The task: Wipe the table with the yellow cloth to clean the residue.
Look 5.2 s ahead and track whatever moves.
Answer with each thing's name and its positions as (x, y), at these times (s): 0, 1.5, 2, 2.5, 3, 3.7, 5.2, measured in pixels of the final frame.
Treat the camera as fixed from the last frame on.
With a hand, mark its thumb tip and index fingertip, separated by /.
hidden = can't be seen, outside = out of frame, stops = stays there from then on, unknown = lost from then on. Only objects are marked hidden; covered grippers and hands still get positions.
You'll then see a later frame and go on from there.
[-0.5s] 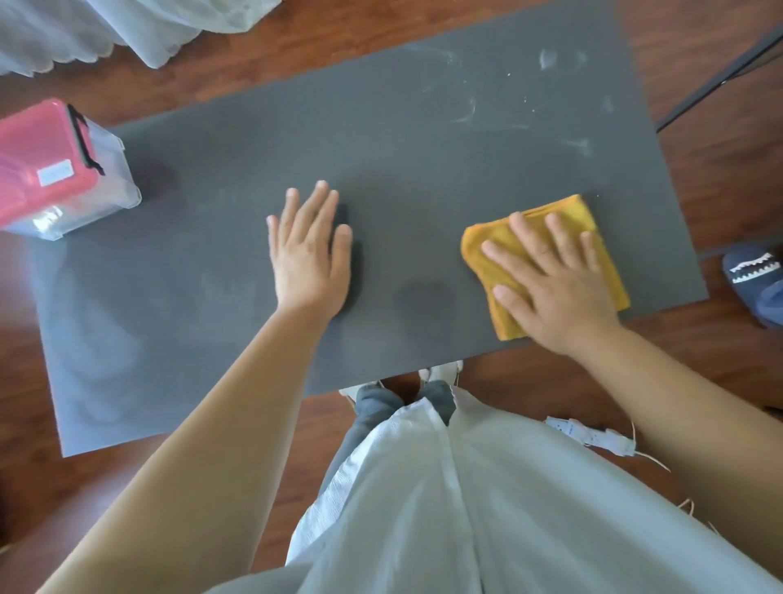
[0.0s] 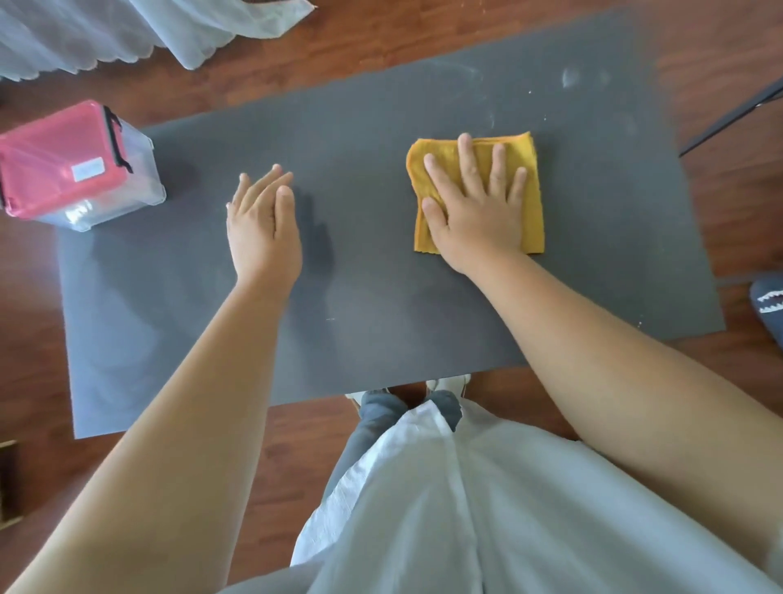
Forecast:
yellow cloth: (476, 195) (390, 140) (435, 158) (579, 67) (631, 193) (448, 309) (512, 163)
left hand: (273, 192)/(290, 176) (284, 249)/(268, 218) (355, 176)/(338, 143) (397, 167)/(379, 132) stops
right hand: (430, 198)/(434, 157) (350, 151)/(343, 116) (390, 169)/(381, 133) (533, 55)/(549, 23) (581, 185)/(597, 147) (400, 317)/(407, 266) (472, 163)/(467, 127)

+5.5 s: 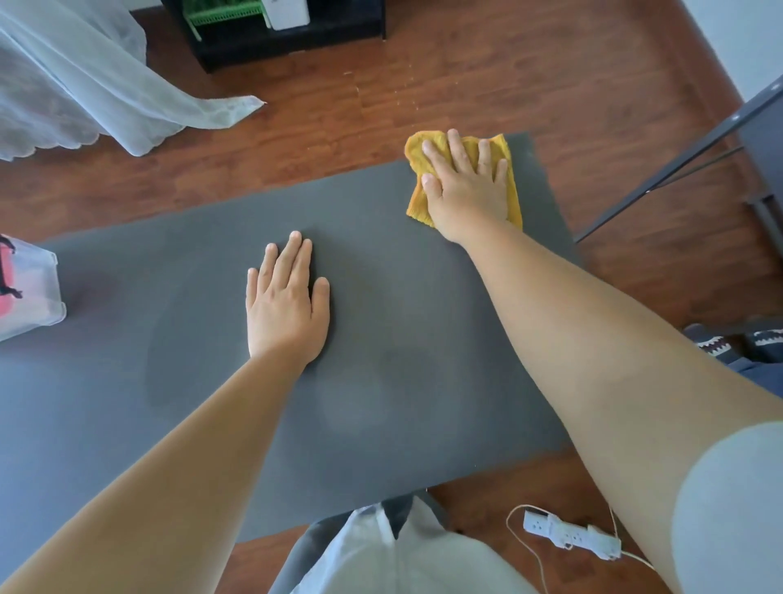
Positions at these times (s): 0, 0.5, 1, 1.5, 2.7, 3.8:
yellow cloth: (464, 182) (530, 177) (455, 337) (331, 217) (546, 376) (554, 397)
left hand: (315, 279)/(301, 242) (315, 280)/(301, 243) (313, 270)/(300, 242) (284, 267)/(263, 231) (302, 270)/(295, 249) (316, 303)/(294, 264)
right hand: (431, 174)/(431, 144) (531, 167)/(552, 148) (415, 342)/(416, 303) (294, 227)/(280, 199) (498, 381)/(503, 329) (504, 411)/(504, 356)

